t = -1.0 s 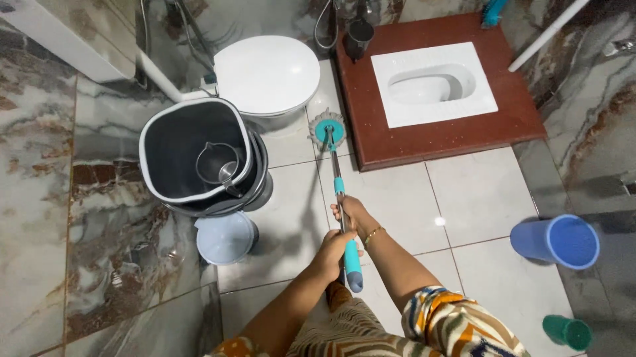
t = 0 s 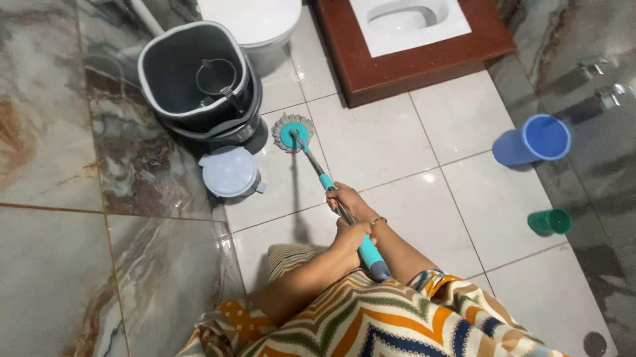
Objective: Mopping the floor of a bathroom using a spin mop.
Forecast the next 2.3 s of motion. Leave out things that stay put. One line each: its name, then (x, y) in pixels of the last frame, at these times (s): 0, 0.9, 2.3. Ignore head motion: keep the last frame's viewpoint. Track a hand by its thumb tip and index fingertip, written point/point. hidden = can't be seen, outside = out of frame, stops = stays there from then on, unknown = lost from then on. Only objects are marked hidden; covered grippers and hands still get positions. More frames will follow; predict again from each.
teal spin mop: (325, 179) (499, 124) (419, 231)
left hand: (369, 227)/(357, 217) (518, 156)/(510, 157) (476, 297)/(458, 288)
right hand: (326, 193)/(330, 191) (479, 138)/(479, 136) (409, 243)/(409, 237)

